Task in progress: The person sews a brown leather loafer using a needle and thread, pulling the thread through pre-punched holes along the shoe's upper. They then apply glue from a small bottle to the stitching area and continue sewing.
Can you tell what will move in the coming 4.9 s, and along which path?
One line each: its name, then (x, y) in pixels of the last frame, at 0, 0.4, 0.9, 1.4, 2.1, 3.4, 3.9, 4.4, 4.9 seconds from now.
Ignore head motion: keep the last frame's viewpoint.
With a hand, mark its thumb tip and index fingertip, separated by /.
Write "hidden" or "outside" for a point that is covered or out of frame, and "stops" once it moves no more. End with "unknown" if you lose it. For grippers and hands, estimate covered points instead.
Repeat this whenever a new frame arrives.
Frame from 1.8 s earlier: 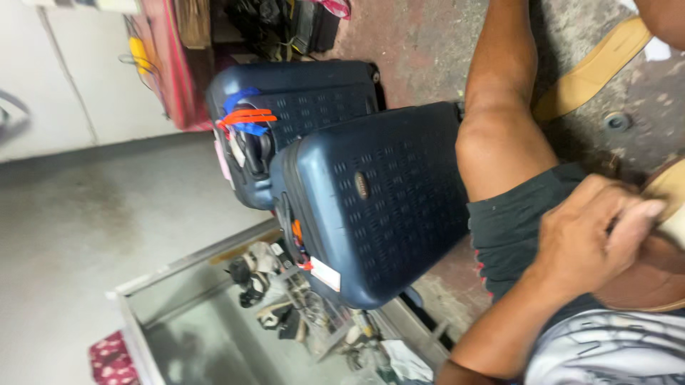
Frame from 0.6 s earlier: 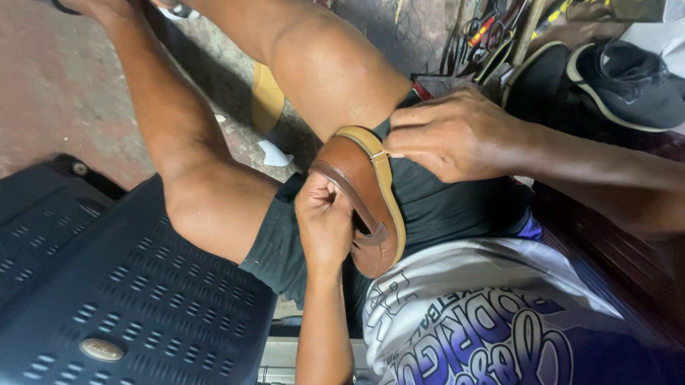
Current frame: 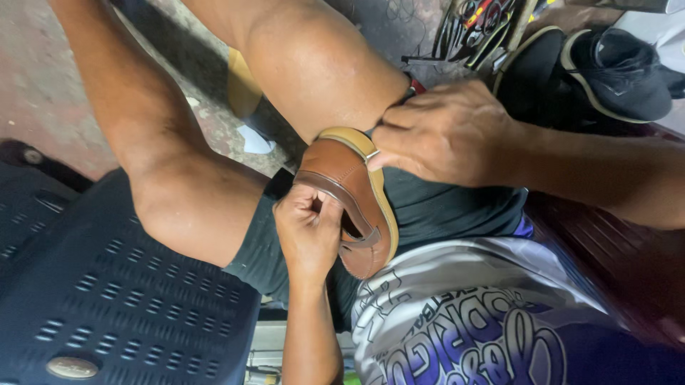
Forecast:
brown leather loafer: (351, 201) (348, 200) (347, 164) (383, 214) (379, 221) (367, 204) (378, 222) (355, 220) (348, 219)
stitching awl needle: (375, 154) (406, 128) (438, 129) (406, 143) (408, 138) hidden hidden (397, 153) (392, 150)
tan sewing thread: hidden (373, 156) (395, 150) (390, 152) (387, 152) (392, 150) (398, 157) (375, 165) (275, 231)
left hand: (338, 189)/(334, 202) (335, 192)/(337, 191) (402, 190)/(372, 172) (378, 146)/(376, 128) (376, 141)/(374, 134) (409, 174)/(358, 78) (373, 196)/(360, 144) (331, 204)/(329, 219) (211, 266)/(212, 286)
right hand: (375, 174)/(395, 142) (392, 157)/(437, 119) (419, 143)/(478, 117) (402, 166)/(439, 135) (410, 173)/(434, 141) unknown

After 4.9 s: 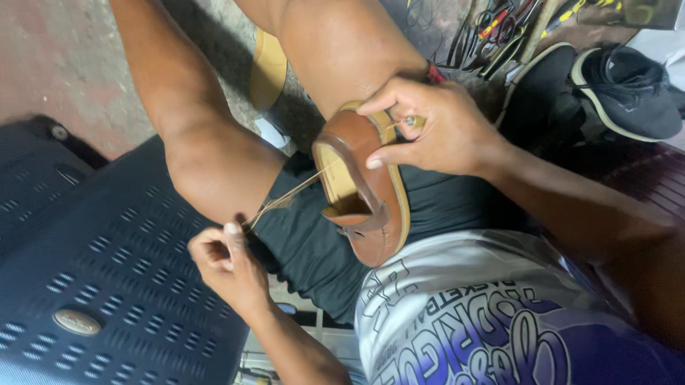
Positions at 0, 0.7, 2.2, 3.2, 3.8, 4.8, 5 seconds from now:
brown leather loafer: (362, 186) (366, 176) (371, 172) (373, 172) stops
stitching awl needle: (410, 121) (418, 120) hidden (430, 135) (429, 135) (419, 133) (416, 129)
tan sewing thread: (291, 192) (257, 200) (274, 186) (429, 84) (429, 84) (423, 89) (423, 86)
left hand: (227, 224)/(225, 243) (356, 156)/(348, 148) (375, 157)/(369, 148) (372, 150)/(375, 138) (381, 149)/(384, 139) (387, 170)/(377, 149) (387, 168)/(376, 148)
right hand: (373, 162)/(367, 111) (395, 166)/(376, 86) (382, 107)/(397, 118) (445, 143)/(423, 126) (450, 138)/(425, 124) (450, 128)/(433, 129) (443, 124)/(442, 125)

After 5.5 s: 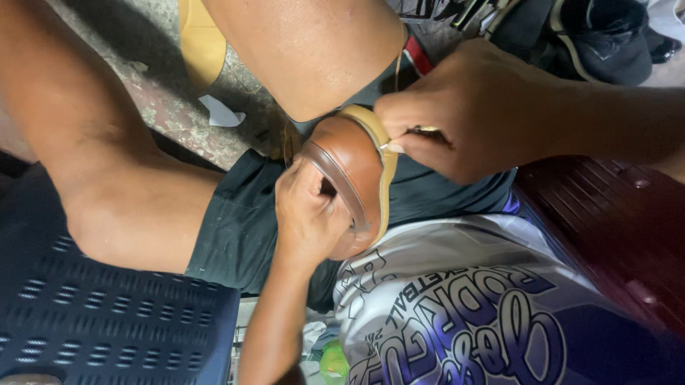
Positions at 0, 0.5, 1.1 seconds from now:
brown leather loafer: (349, 182) (357, 189) (369, 184)
stitching awl needle: (412, 133) (429, 126) (472, 113)
tan sewing thread: (398, 71) (255, 248) (424, 115)
left hand: (358, 178)/(345, 158) (214, 256)/(196, 254) (323, 226)/(324, 227)
right hand: (404, 141)/(417, 136) (421, 146)/(429, 138) (436, 131)/(430, 125)

